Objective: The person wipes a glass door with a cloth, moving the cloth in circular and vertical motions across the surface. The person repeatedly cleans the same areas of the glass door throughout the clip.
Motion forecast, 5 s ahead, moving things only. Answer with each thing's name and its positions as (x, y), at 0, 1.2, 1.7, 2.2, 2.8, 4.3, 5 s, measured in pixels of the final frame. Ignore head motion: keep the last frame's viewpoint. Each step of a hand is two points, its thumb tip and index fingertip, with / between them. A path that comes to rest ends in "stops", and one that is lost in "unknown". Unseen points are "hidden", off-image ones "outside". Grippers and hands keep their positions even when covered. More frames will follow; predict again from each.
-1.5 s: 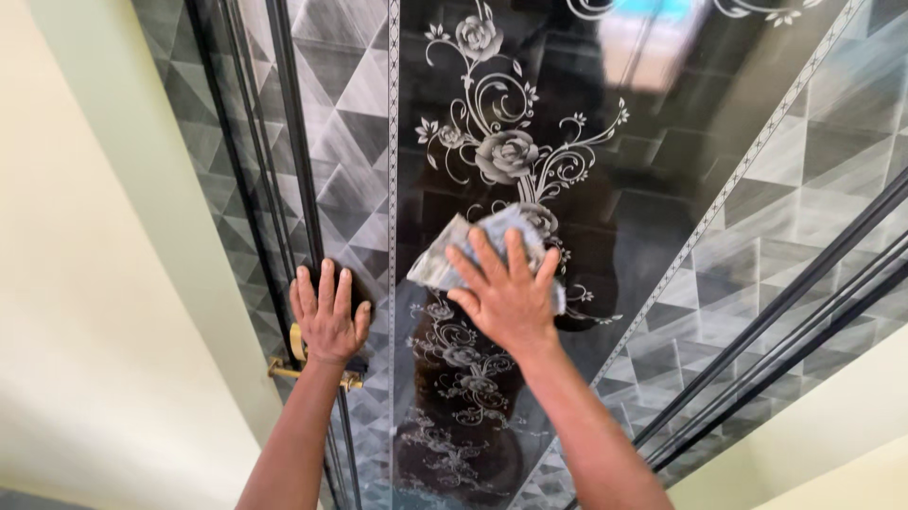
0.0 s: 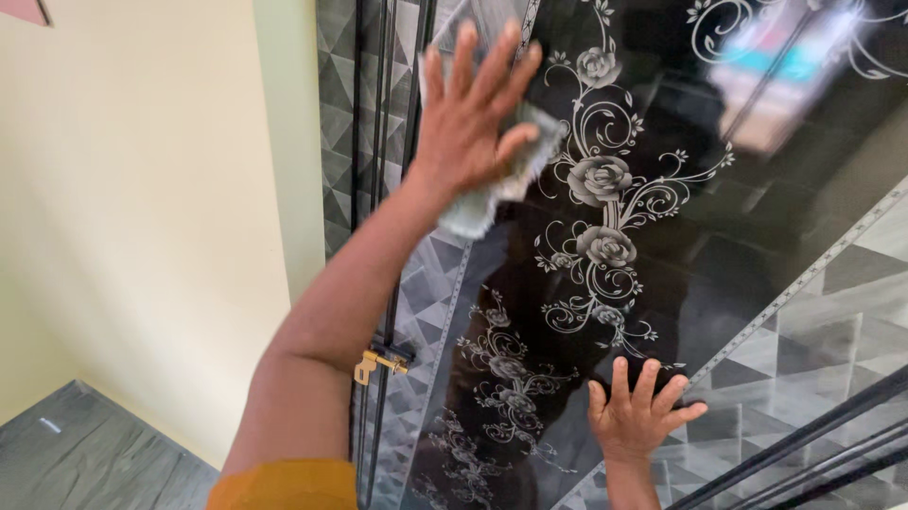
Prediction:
grey-blue patterned cloth: (494, 153) (463, 380) (500, 222) (561, 100) (531, 364) (697, 187) (540, 438)
left hand: (535, 134)/(527, 55) (465, 355)/(430, 327) (517, 182)/(473, 135) (597, 41)/outside (569, 370)/(548, 320) (739, 204)/(711, 126) (570, 450)/(575, 421)
right hand: (592, 384)/(622, 357) (596, 385)/(626, 361) (599, 386)/(628, 363) (600, 392)/(628, 367) (597, 392)/(627, 368) (601, 396)/(623, 376) (638, 413)/(664, 395)

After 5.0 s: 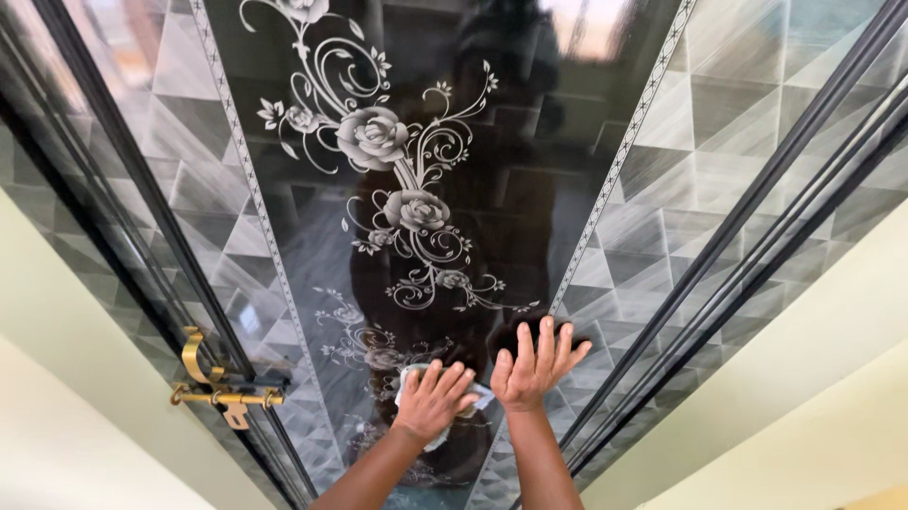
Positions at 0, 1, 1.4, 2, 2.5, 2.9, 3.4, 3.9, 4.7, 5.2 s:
grey-blue patterned cloth: (440, 398) (362, 203) (389, 109) (426, 354) (431, 387) (459, 208) (576, 76) (483, 315) (403, 371) (364, 112)
left hand: (472, 397)/(468, 370) (398, 160)/(352, 86) (428, 88)/(364, 3) (455, 353)/(440, 316) (386, 398)/(403, 369) (273, 275)/(257, 239) (283, 272)/(261, 231) (287, 270)/(263, 231) (283, 270)/(263, 234) (226, 263)/(228, 231)
right hand: (505, 350)/(524, 324) (504, 346)/(526, 324) (504, 345)/(526, 325) (467, 382)/(492, 359) (402, 403)/(443, 370) (418, 224)/(474, 174) (497, 60)/outside (441, 313)/(508, 299) (373, 388)/(378, 362) (299, 116)/(329, 54)

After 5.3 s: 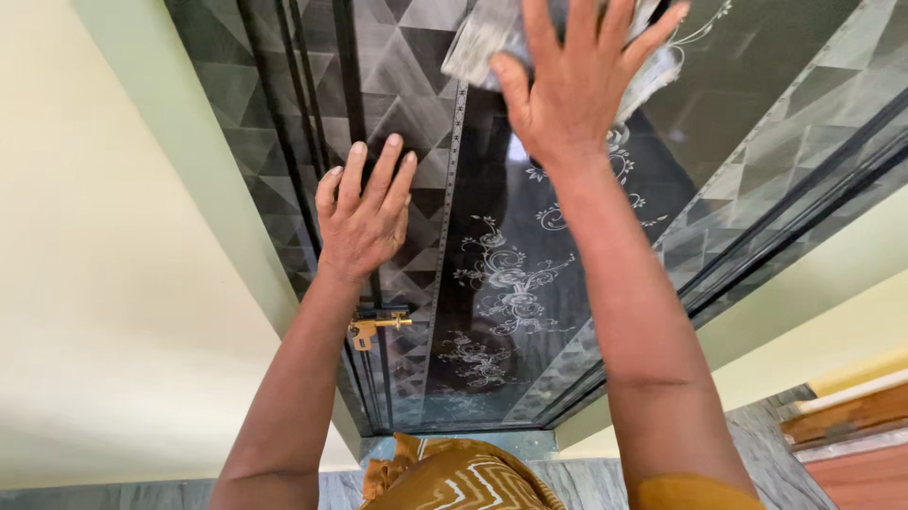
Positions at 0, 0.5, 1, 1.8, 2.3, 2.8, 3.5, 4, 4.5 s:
grey-blue patterned cloth: (560, 50) (427, 257) (453, 308) (636, 51) (574, 179) (504, 344) (625, 151) (684, 132) (537, 333)
left hand: (395, 188)/(404, 154) (378, 206)/(374, 163) (380, 202)/(379, 164) (387, 200)/(378, 167) (442, 222)/(422, 187) stops
right hand: (491, 59)/outside (387, 281)/(375, 250) (438, 321)/(413, 311) (576, 82)/(607, 1) (520, 213)/(538, 163) (497, 358)/(473, 344) (573, 175)/(589, 129) (622, 153)/(662, 103) (514, 348)/(517, 326)

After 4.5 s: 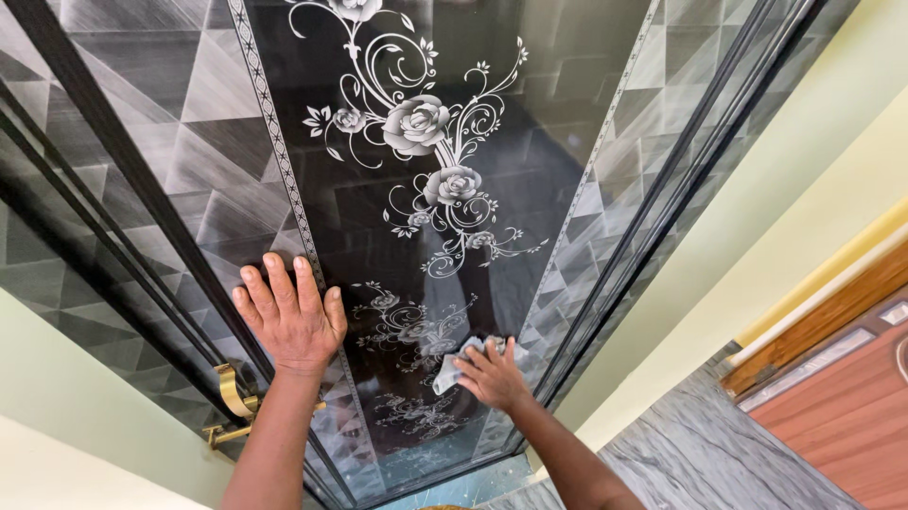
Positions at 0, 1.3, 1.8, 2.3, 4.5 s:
grey-blue patterned cloth: (477, 363) (565, 241) (517, 362) (640, 212) hidden
right hand: (459, 384)/(456, 361) (536, 255)/(576, 221) (495, 357)/(534, 340) (606, 199)/(667, 180) unknown

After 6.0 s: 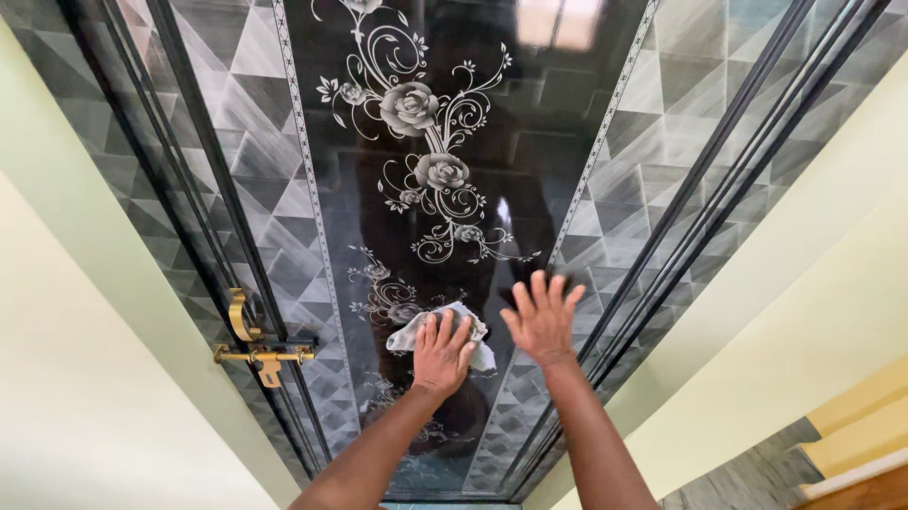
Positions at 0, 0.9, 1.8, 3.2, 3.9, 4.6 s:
grey-blue patterned cloth: (444, 334) (521, 19) (421, 352) (381, 244) (396, 325) (232, 142)
left hand: (472, 346)/(465, 317) (616, 25)/outside (457, 364)/(459, 338) (440, 251)/(419, 216) (434, 335)/(426, 307) (276, 133)/(222, 87)
right hand: (501, 313)/(514, 286) (520, 293)/(534, 265) (520, 296)/(535, 269) stops

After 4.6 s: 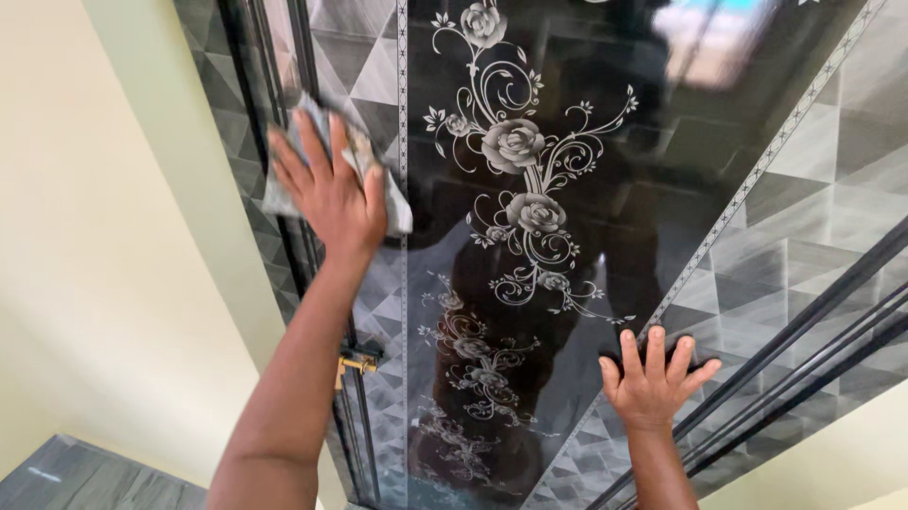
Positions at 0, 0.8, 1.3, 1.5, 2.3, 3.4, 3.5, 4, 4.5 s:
grey-blue patterned cloth: (335, 170) (390, 345) (398, 290) (396, 199) (465, 287) (424, 353) (410, 334) (449, 63) (524, 256)
left hand: (375, 164)/(335, 119) (409, 336)/(370, 314) (431, 280)/(390, 247) (446, 193)/(404, 145) (524, 307)/(512, 266) (449, 375)/(451, 351) (445, 347)/(445, 321) (516, 55)/outside (593, 276)/(580, 230)
right hand: (604, 357)/(626, 330) (601, 366)/(623, 340) (599, 366)/(621, 339) (599, 364)/(621, 339) (596, 366)/(619, 341) (583, 359)/(609, 337) (584, 359)/(610, 338) (605, 365)/(627, 343) (600, 374)/(623, 350)

